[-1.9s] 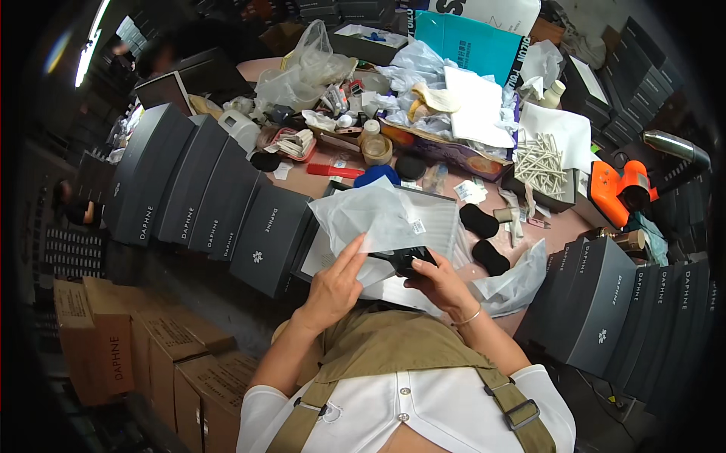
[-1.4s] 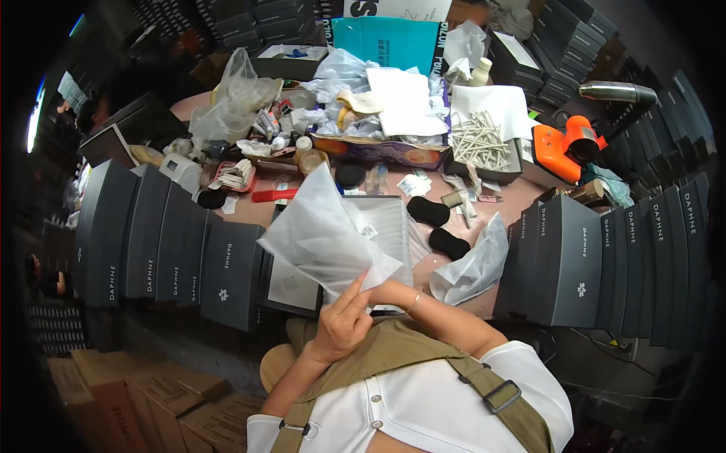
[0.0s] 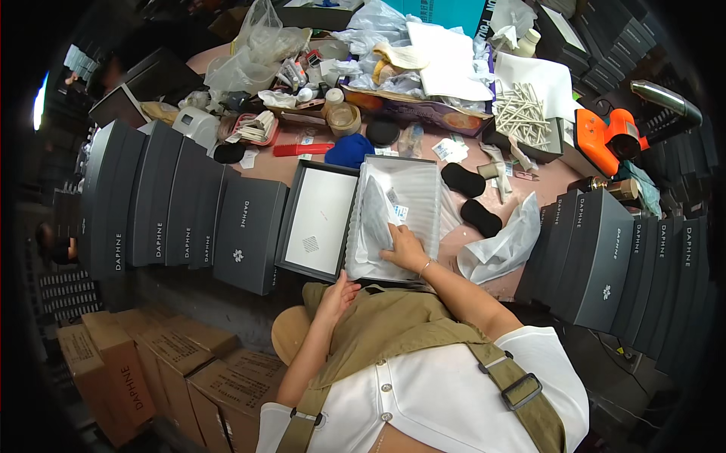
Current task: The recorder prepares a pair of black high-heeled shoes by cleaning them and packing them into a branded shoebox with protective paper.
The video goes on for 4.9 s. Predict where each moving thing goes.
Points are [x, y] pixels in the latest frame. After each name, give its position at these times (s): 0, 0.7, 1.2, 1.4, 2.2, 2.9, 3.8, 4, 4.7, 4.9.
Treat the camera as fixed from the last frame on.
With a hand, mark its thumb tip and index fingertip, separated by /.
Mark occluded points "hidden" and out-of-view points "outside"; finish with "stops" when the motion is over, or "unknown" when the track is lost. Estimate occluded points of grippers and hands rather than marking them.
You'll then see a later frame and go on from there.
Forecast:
shoe wrapped in a white bag: [503, 246] [503, 246] [518, 244] [533, 250] [415, 212] [406, 212] hidden hidden hidden hidden
grey shoebox base: [395, 221] [395, 221] [395, 221] [395, 221] [395, 221] [395, 221] [395, 221] [395, 221] [382, 228] [387, 230]
grey DAPHNE shoebox lid: [318, 221] [318, 221] [318, 221] [318, 221] [318, 221] [318, 221] [319, 211] [299, 210] [383, 224] [387, 226]
striped white lining paper: [417, 210] [407, 222] [410, 219] [410, 219] [410, 219] [437, 217] [388, 221] [387, 221] hidden hidden
left hand: [346, 274]/[352, 278] [380, 272]/[379, 250] [414, 238]/[407, 216] [426, 214]/[428, 209] [399, 206]/[379, 189] [416, 233]/[386, 207] [326, 255]/[318, 243] [293, 266]/[297, 254] [350, 243]/[353, 241] [348, 246]/[357, 240]
right hand: [384, 255]/[390, 225] [394, 262]/[401, 232] [533, 249]/[532, 235] [538, 236]/[532, 227] [404, 251]/[413, 216] [443, 223]/[452, 212] [373, 248]/[376, 210] [374, 246]/[375, 213] [407, 222]/[414, 212] [423, 225]/[427, 214]

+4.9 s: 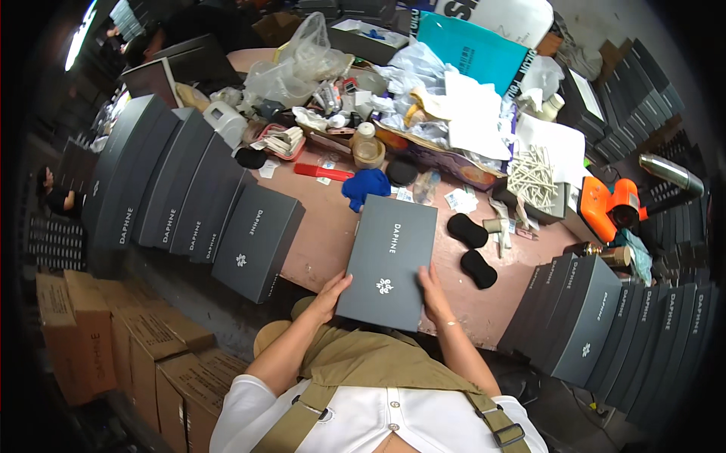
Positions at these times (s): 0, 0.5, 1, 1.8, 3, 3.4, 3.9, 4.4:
grey shoebox base: [388, 266] [392, 264] [377, 264] [375, 261] [376, 255] stops
grey DAPHNE shoebox lid: [388, 262] [384, 241] [363, 227] [364, 229] [372, 227] stops
white sticker backing sheet: hidden hidden hidden [312, 156] [381, 297] [378, 302] [380, 321] [395, 320]
left hand: [349, 275]/[357, 270] [338, 240]/[350, 235] [321, 166]/[320, 166] [300, 171]/[299, 167] [370, 287]/[377, 277] [368, 290]/[377, 284] [370, 308]/[372, 302] [374, 305]/[380, 299]
right hand: [423, 267]/[427, 256] [419, 239]/[428, 206] [411, 228]/[406, 215] [411, 228]/[406, 216] [383, 289]/[376, 275] [381, 293]/[371, 285] [386, 307]/[381, 302] [439, 242]/[427, 234]

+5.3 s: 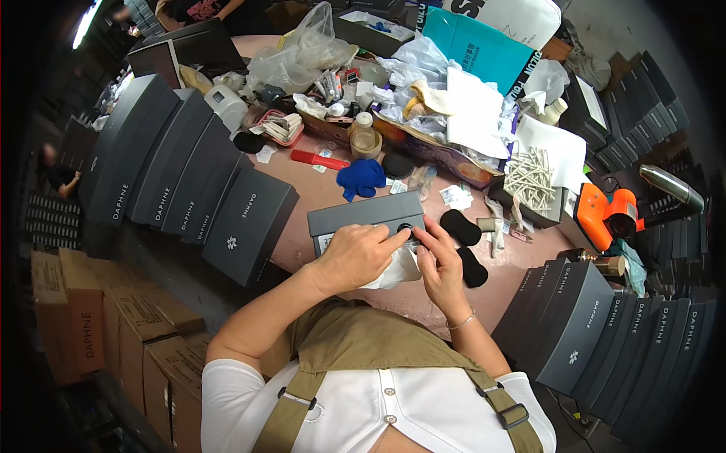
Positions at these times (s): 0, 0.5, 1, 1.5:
grey shoebox base: [368, 230] [367, 231] [369, 233] [393, 231]
white sticker backing sheet: [392, 270] [399, 272] [394, 273] [353, 276]
left hand: [385, 251]/[406, 233] [392, 251]/[406, 233] [389, 253]/[409, 235] [329, 244]/[352, 230]
right hand: [421, 250]/[416, 230] [424, 250]/[418, 230] [421, 255]/[428, 227] [409, 262]/[421, 199]

